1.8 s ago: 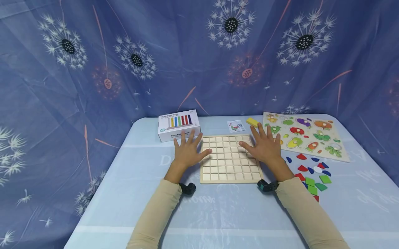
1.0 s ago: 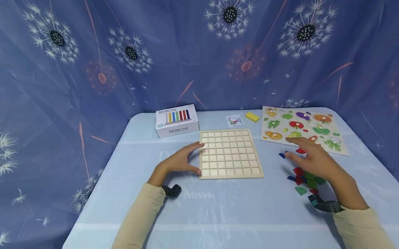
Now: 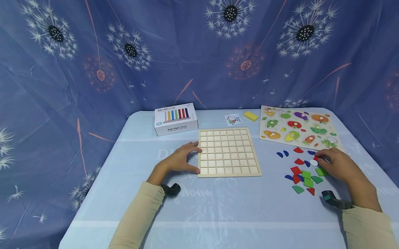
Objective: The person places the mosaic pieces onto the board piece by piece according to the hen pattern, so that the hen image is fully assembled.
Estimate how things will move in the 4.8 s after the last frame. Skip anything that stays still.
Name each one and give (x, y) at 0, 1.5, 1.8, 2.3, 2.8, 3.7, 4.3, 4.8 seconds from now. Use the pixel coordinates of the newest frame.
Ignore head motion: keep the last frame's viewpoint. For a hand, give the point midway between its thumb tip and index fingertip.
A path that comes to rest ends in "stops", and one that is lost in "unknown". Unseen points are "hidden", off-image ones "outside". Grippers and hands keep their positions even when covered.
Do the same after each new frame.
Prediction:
small red triangle piece: (316, 158) (315, 158) (315, 158) (314, 156) (294, 142) (209, 136) (203, 144) (203, 144)
right hand: (321, 160) (319, 161) (319, 162) (320, 159) (297, 146) (211, 138) (205, 146) (205, 146)

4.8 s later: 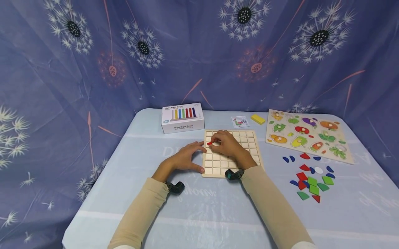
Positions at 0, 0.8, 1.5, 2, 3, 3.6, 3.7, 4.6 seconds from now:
right hand: (211, 146) (211, 145) (211, 144) (212, 142) (309, 152) (310, 159) (310, 158) (306, 160)

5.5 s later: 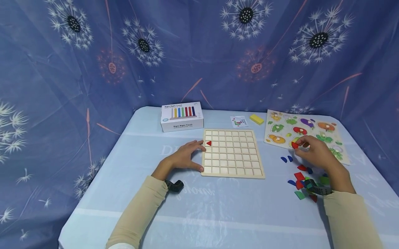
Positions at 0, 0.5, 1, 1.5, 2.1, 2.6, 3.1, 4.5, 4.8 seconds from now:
red quarter-circle piece: (295, 145) (254, 133) (222, 133) (218, 136) stops
right hand: (297, 150) (255, 136) (220, 132) (215, 138) (217, 138) (216, 138) (217, 139) (302, 161) (316, 171)

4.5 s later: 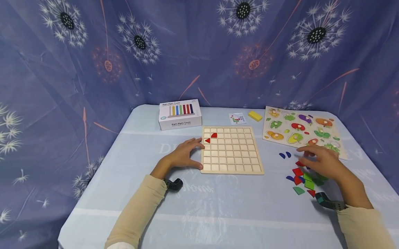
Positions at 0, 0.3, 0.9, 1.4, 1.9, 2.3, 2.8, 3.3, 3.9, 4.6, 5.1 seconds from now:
white round eye piece: hidden hidden (313, 160) (317, 163) (317, 163) (316, 162) (314, 156) (288, 141) (239, 133) (214, 137) (214, 141)
right hand: (300, 158) (315, 168) (316, 165) (320, 166) (320, 165) (319, 163) (318, 158) (293, 143) (242, 135) (216, 139) (216, 143)

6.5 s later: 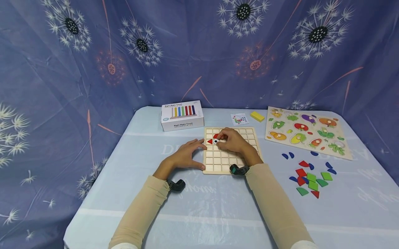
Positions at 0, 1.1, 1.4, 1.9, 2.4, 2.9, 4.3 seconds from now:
light green square piece: (327, 176) (327, 176) (327, 176) (327, 176) (327, 176) (328, 176) (261, 139)
right hand: (218, 143) (277, 150) (325, 162) (335, 177) (332, 179) (333, 178) (263, 140)

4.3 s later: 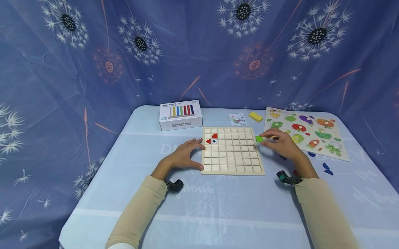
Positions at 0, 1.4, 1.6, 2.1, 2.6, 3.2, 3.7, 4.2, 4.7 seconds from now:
light green square piece: (259, 139) (216, 147) stops
right hand: (262, 140) (218, 149) (218, 148) (218, 148) (217, 149) (218, 147) (245, 147) (295, 165) (314, 179)

